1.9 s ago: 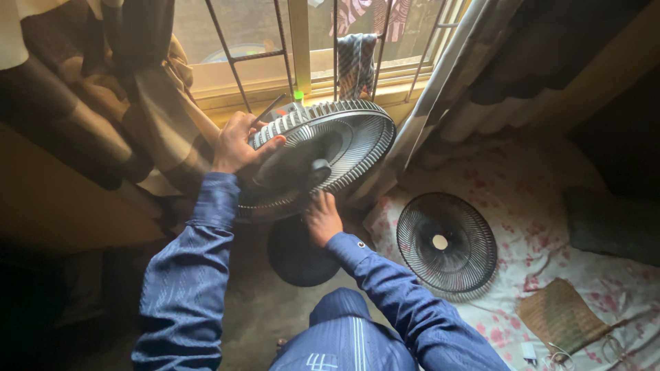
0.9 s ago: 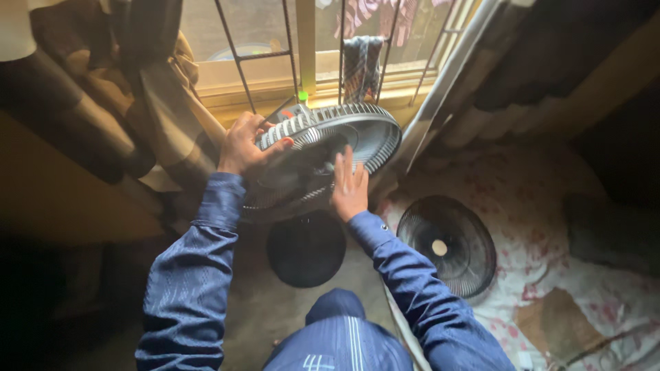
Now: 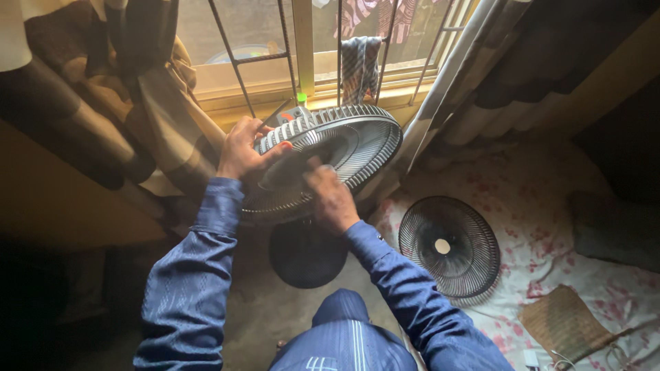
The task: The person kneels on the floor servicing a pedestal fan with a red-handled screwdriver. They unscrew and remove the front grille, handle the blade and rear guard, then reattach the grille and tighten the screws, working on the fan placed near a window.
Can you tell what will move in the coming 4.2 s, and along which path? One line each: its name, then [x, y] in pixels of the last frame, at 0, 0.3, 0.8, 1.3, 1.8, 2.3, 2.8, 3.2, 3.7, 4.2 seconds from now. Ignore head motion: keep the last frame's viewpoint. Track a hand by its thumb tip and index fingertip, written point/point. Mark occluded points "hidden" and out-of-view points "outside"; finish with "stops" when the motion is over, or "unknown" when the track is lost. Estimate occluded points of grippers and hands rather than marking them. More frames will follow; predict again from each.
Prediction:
right hand: [322, 201]/[316, 179] [315, 226]/[301, 204] [316, 221]/[303, 202] [316, 214]/[300, 189] [321, 202]/[320, 171] [333, 189]/[334, 161] [339, 182]/[340, 156] [314, 212]/[307, 183] [328, 199]/[329, 173] [333, 200]/[334, 174]

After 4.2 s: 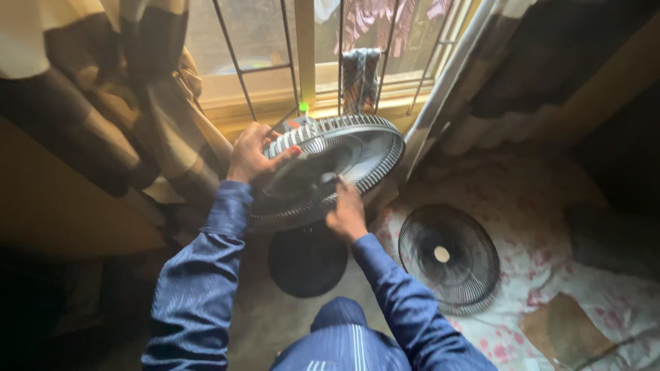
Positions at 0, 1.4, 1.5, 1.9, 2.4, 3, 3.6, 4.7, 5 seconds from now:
right hand: [334, 208]/[334, 182] [330, 232]/[322, 218] [333, 217]/[331, 198] [335, 224]/[329, 202] [335, 214]/[336, 190] [335, 214]/[331, 192] [336, 224]/[334, 213] [339, 211]/[333, 184] [336, 208]/[344, 189]

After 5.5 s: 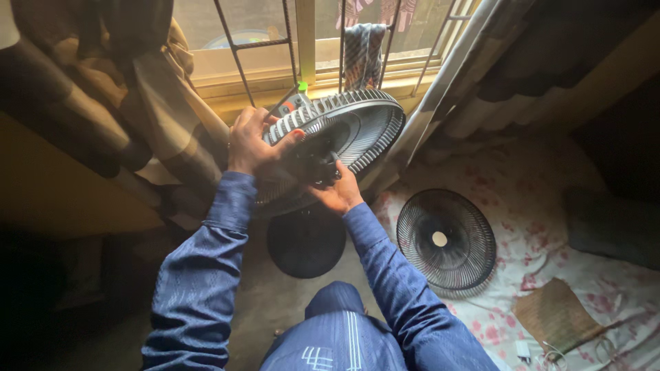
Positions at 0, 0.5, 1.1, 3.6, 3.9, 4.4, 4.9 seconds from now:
screwdriver: [271, 111] [262, 110] hidden hidden hidden [264, 121] [272, 127]
small black blade cap nut: hidden hidden hidden [359, 245] [341, 212] [336, 183] [338, 176]
left hand: [300, 136]/[271, 126] [294, 130]/[266, 119] [242, 151]/[221, 135] unknown
right hand: [336, 157]/[315, 160] [315, 185]/[328, 158] [344, 228]/[345, 223] [352, 252]/[359, 236] [338, 221]/[340, 204] [335, 186]/[339, 174] [335, 183]/[340, 172]

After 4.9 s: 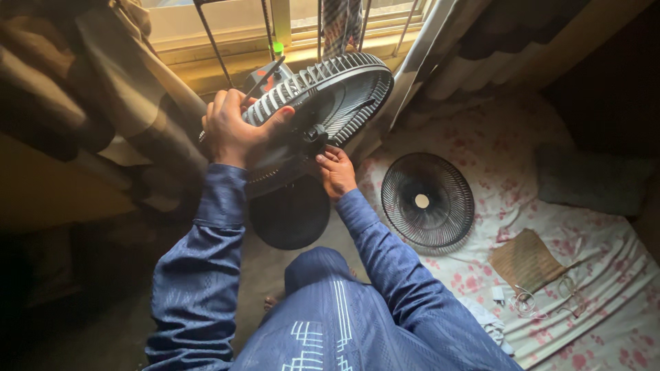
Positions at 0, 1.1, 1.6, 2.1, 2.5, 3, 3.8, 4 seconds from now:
left hand: [293, 113]/[250, 112] [293, 113]/[250, 116] [289, 110]/[246, 113] [288, 110]/[245, 112] [283, 111]/[241, 112] [281, 114]/[239, 114] [267, 116]/[240, 105] [271, 109]/[239, 104]
right hand: [318, 152]/[323, 141] [308, 145]/[316, 133] [309, 154]/[313, 139] [323, 144]/[319, 143] [318, 147]/[322, 140] [318, 145]/[319, 141] [307, 141]/[314, 138] [307, 144]/[315, 137]

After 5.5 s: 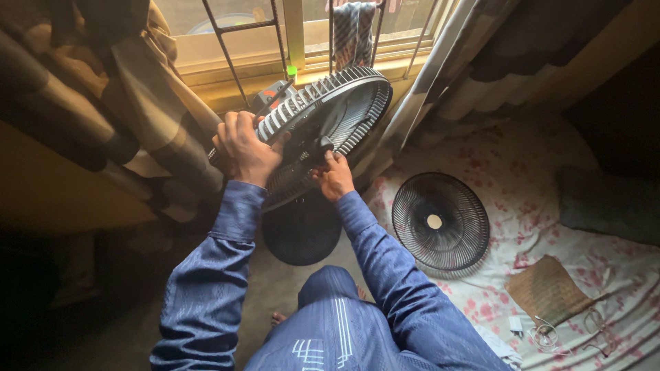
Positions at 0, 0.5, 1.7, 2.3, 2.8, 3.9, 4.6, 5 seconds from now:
screwdriver: [262, 111] [261, 113] [263, 115] [265, 116] [263, 115] [253, 108] [245, 109] [246, 107]
right hand: [328, 146]/[323, 149] [321, 152]/[326, 153] [322, 166]/[325, 162] [330, 148]/[331, 154] [320, 152]/[325, 156] [324, 209]/[316, 201] [332, 186]/[329, 168] [324, 186]/[316, 173]

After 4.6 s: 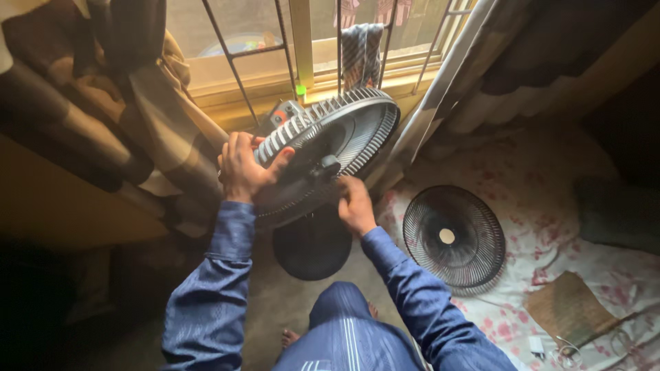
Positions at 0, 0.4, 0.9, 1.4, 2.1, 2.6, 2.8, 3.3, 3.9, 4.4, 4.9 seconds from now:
screwdriver: [256, 130] [256, 128] [254, 130] [245, 128] [285, 195] [321, 258] [345, 232] [337, 301] [293, 360] [321, 332] [306, 305]
round black front fan grille: [453, 239] [453, 239] [453, 239] [453, 239] [453, 239] [453, 239] [453, 239] [453, 239] [445, 241] [453, 238] [432, 258]
left hand: [294, 152]/[259, 146] [293, 150]/[259, 142] [285, 152]/[254, 142] [270, 146]/[246, 134] [240, 156]/[236, 157] [334, 243]/[326, 241] [348, 242]/[343, 250] [332, 310]/[325, 317] [289, 370]/outside [317, 346]/[319, 345] [314, 302]/[318, 311]
right hand: [341, 202]/[338, 184] [334, 201]/[325, 188] [337, 210]/[331, 194] [315, 240]/[306, 230] [383, 280]/[383, 270] [408, 333]/[403, 334] [405, 336]/[401, 339] [411, 312]/[410, 303] [393, 292]/[397, 283] [410, 285]/[415, 275] [435, 263]/[452, 246]

